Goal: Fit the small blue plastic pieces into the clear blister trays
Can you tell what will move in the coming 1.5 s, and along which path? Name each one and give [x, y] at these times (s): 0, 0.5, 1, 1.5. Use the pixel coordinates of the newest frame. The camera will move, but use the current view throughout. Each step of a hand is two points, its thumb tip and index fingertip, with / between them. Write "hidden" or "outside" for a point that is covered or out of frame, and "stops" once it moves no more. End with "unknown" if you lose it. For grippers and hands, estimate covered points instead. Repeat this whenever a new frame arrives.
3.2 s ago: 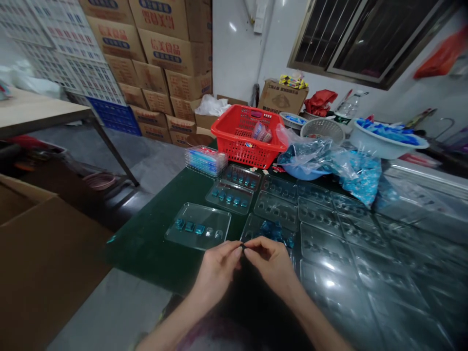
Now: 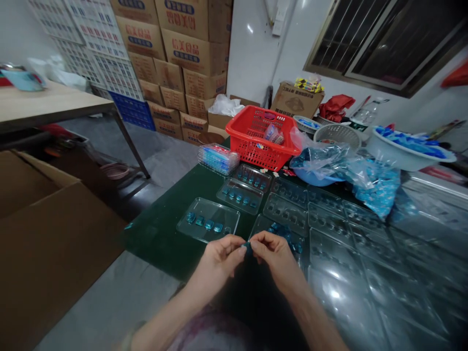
small blue plastic piece: [248, 247] [239, 242] [235, 251] [243, 250]
left hand: [248, 248]/[252, 246] [235, 245]/[238, 244] [234, 243]/[231, 259] [234, 243]/[240, 251]
right hand: [252, 242]/[250, 248] [241, 252]/[243, 241] [242, 260]/[234, 254] [249, 260]/[246, 248]

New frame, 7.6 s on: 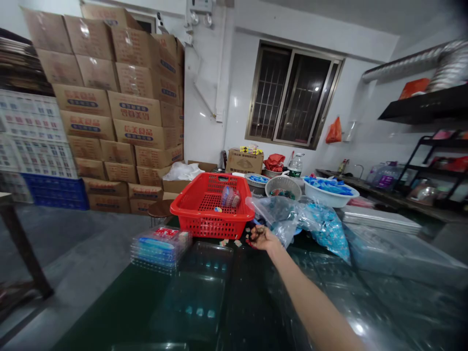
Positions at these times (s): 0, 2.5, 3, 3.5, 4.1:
black scissors: hidden hidden hidden [244, 228] [241, 260]

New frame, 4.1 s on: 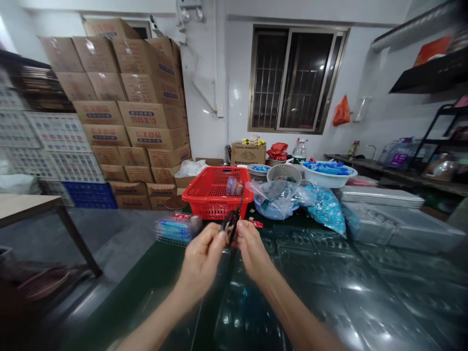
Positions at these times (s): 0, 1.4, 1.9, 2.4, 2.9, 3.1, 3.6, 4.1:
small blue plastic piece: hidden [226, 315] [217, 338] outside outside outside outside outside
black scissors: [231, 224] [248, 316] outside outside outside outside outside outside
left hand: [225, 237]/[230, 246] [223, 326]/[220, 320] [213, 336]/[215, 342] outside outside outside outside outside
right hand: [239, 224]/[237, 221] [233, 318]/[240, 299] outside/[237, 333] outside outside outside outside outside

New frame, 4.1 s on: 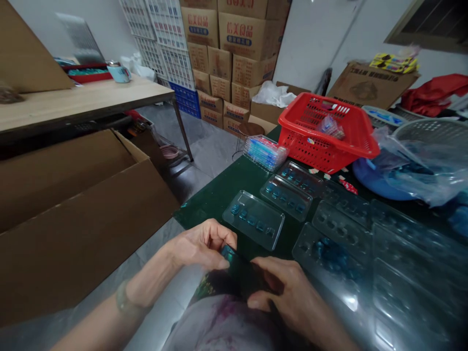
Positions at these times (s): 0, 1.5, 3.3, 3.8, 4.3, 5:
small blue plastic piece: [228, 253] [233, 237] hidden [290, 235] [269, 274] [265, 241]
black scissors: [254, 279] [299, 255] hidden hidden hidden hidden
left hand: [229, 268]/[235, 260] [237, 248]/[236, 240] unknown
right hand: [251, 299]/[257, 286] [284, 254]/[283, 237] [427, 193]/[433, 195] [352, 230]/[350, 217] [279, 288]/[267, 274] [273, 246]/[268, 238]

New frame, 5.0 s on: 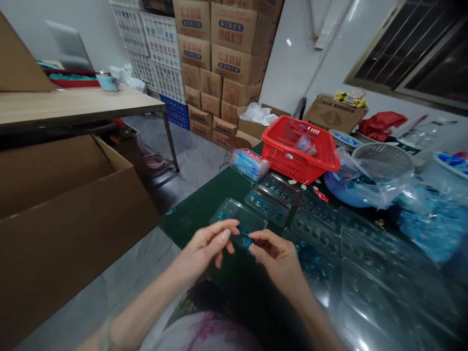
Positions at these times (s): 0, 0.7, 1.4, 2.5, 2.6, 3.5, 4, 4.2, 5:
small blue plastic piece: [247, 242] [251, 244] [249, 255] [261, 238] [260, 238] [254, 235] [262, 234] stops
left hand: [231, 234]/[238, 223] [242, 244]/[244, 236] [243, 253]/[252, 250] [211, 199]/[224, 188] [215, 204]/[222, 197] [248, 253]/[253, 252] [255, 248]/[261, 244] [277, 253]/[282, 250] [316, 265]/[315, 262]
right hand: [254, 246]/[250, 239] [255, 254]/[255, 247] [251, 256]/[252, 251] [258, 236]/[258, 235] [255, 235]/[256, 235] [255, 235]/[253, 231] [304, 246]/[300, 233] [324, 262]/[316, 251] [322, 271]/[312, 262]

